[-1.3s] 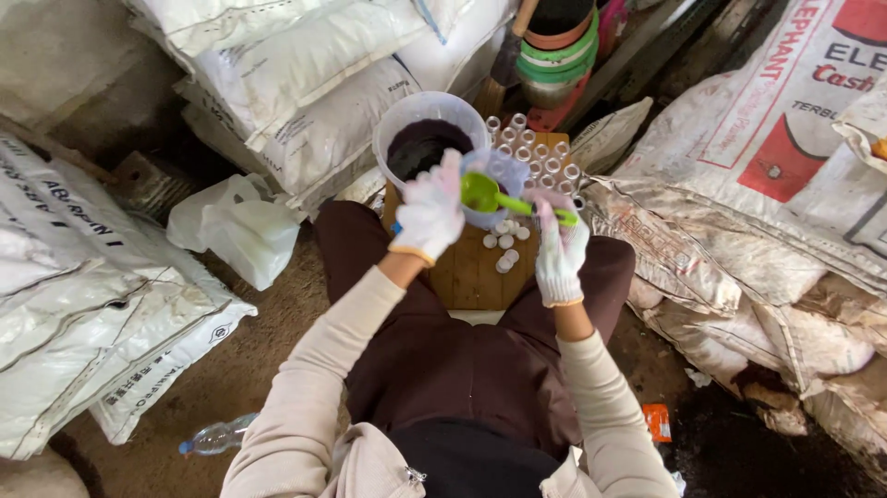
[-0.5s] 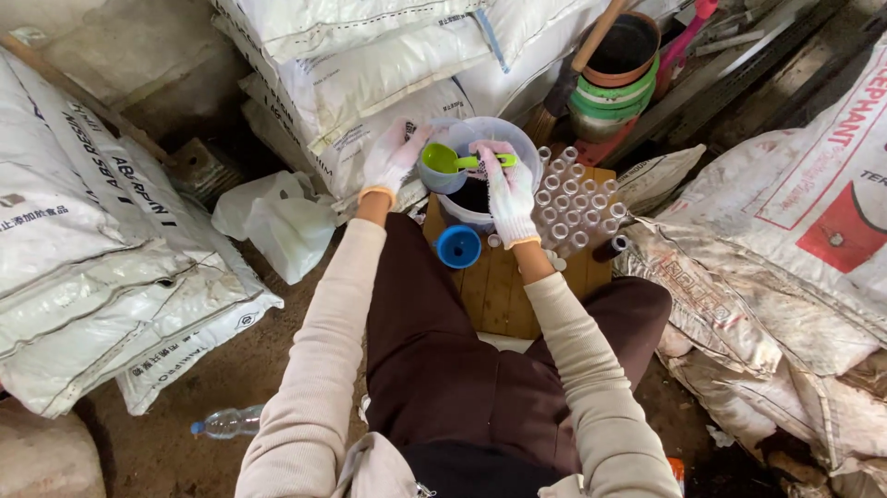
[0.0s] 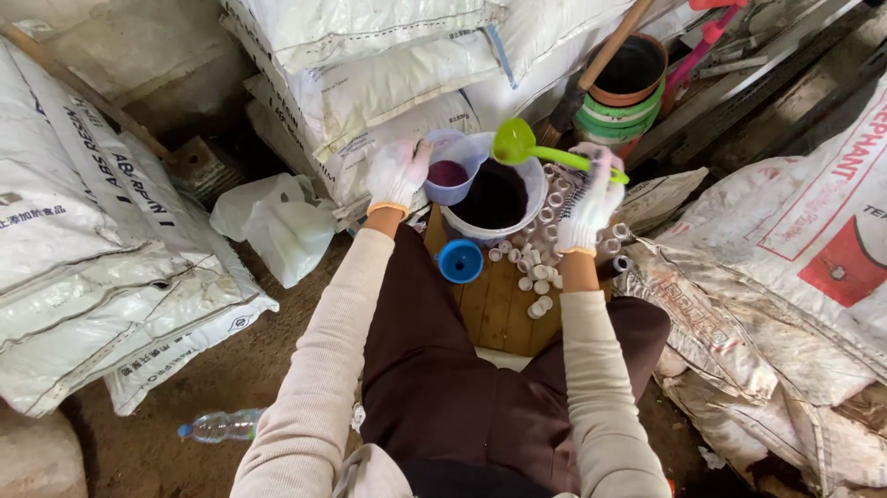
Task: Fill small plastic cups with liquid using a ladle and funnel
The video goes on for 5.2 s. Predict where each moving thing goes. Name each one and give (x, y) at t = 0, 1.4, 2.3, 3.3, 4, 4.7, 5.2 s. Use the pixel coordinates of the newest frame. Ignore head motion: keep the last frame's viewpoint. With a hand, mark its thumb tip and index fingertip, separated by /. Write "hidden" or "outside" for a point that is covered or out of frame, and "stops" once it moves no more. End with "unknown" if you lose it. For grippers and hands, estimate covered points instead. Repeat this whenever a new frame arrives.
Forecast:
green plastic ladle: (547, 154) (522, 209) (519, 209) (497, 207) (516, 215) (524, 204) (525, 195)
right hand: (610, 149)/(599, 154) (524, 200)/(520, 199) (518, 198)/(515, 197) (517, 193)/(511, 191) (539, 201)/(533, 200) (540, 198)/(536, 195) (576, 177)/(569, 181)

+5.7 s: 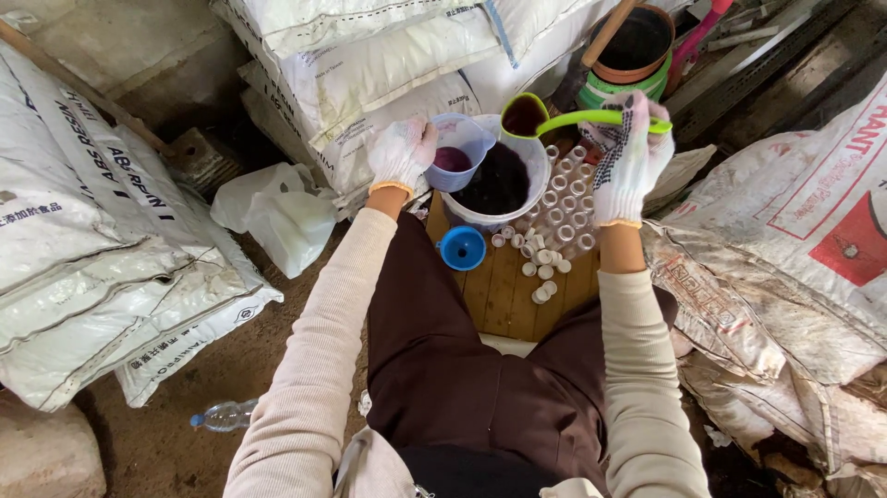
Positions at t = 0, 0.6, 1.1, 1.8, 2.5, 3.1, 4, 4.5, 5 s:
green plastic ladle: (568, 119) (519, 133) (500, 138) (511, 122) (519, 121) (549, 120) (521, 181) (502, 169) (528, 187)
right hand: (648, 91)/(637, 97) (577, 108)/(568, 112) (547, 125)/(542, 127) (562, 138)/(559, 136) (567, 160)/(550, 151) (612, 132)/(603, 134) (525, 175)/(523, 168) (514, 160)/(513, 152) (547, 168)/(544, 172)

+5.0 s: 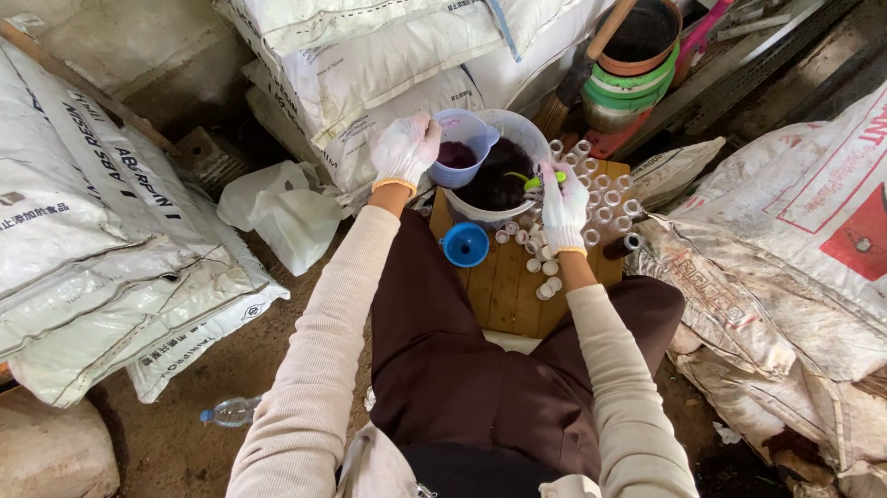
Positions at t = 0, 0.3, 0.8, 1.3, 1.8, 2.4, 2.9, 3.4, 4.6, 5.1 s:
green plastic ladle: (531, 183) (505, 174) (531, 168) (535, 175) (576, 104) (521, 125) (516, 111) (517, 110) (510, 163) (508, 162)
right hand: (549, 163)/(547, 167) (532, 158)/(526, 160) (547, 160)/(545, 163) (602, 149)/(594, 161) (661, 79)/(652, 78) (590, 103)/(575, 108) (584, 109)/(575, 117) (595, 128)/(578, 130) (523, 142)/(522, 143) (545, 137)/(533, 145)

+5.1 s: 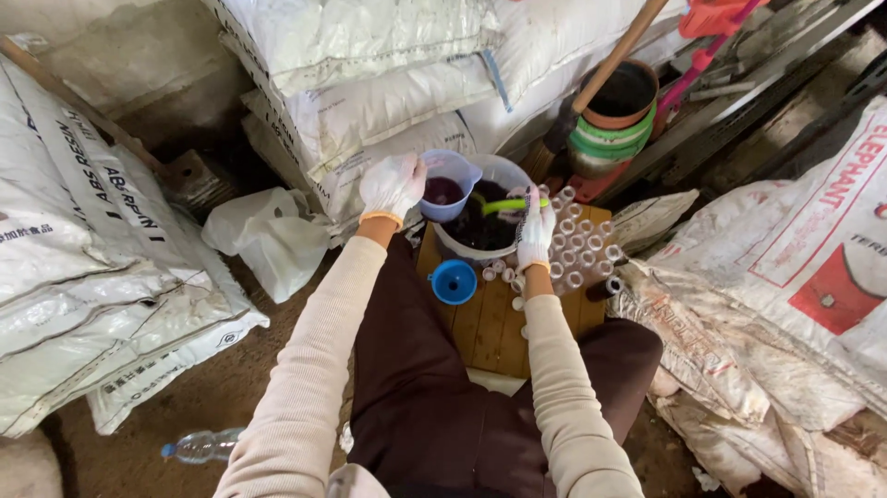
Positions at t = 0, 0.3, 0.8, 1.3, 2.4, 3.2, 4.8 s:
green plastic ladle: (499, 206) (504, 208) (499, 217) (500, 225) (503, 211) (502, 214) (499, 227)
right hand: (535, 185)/(523, 192) (523, 188)/(514, 194) (521, 197)/(510, 205) (520, 196)/(515, 205) (537, 196)/(522, 203) (527, 193)/(514, 199) (537, 200)/(526, 206)

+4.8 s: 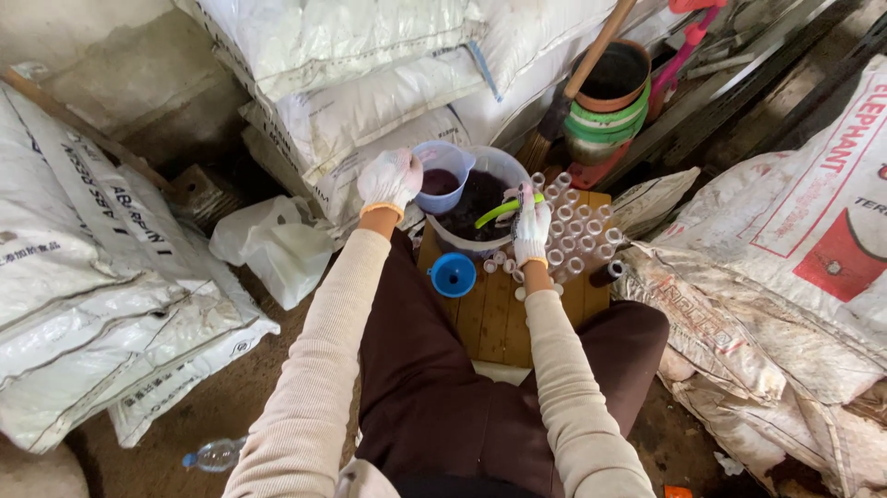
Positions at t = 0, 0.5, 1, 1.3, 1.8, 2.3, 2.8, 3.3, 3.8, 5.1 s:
green plastic ladle: (496, 212) (502, 201) (504, 184) (504, 205) (510, 200) (498, 197) (510, 169) (517, 195) (500, 213) (523, 153)
right hand: (533, 182)/(522, 189) (527, 179)/(517, 185) (529, 174)/(527, 177) (517, 183)/(514, 188) (531, 179)/(524, 189) (542, 169)/(532, 180) (527, 177)/(520, 174) (520, 207)/(520, 197) (543, 207)/(538, 206) (594, 147)/(577, 145)

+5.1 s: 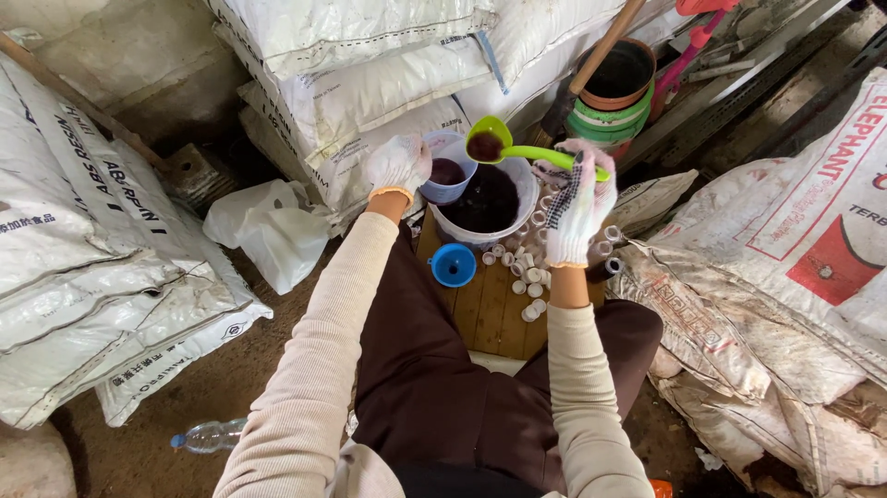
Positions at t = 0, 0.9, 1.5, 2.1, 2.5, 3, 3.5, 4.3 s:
green plastic ladle: (527, 151) (505, 138) (521, 122) (518, 154) (534, 166) (506, 180) (500, 198) (525, 202)
right hand: (597, 147)/(581, 145) (562, 161)/(556, 158) (594, 166)/(579, 161) (591, 184)/(579, 181) (593, 183)/(584, 178) (532, 185)/(529, 182) (529, 195)/(525, 193) (582, 190)/(576, 195)

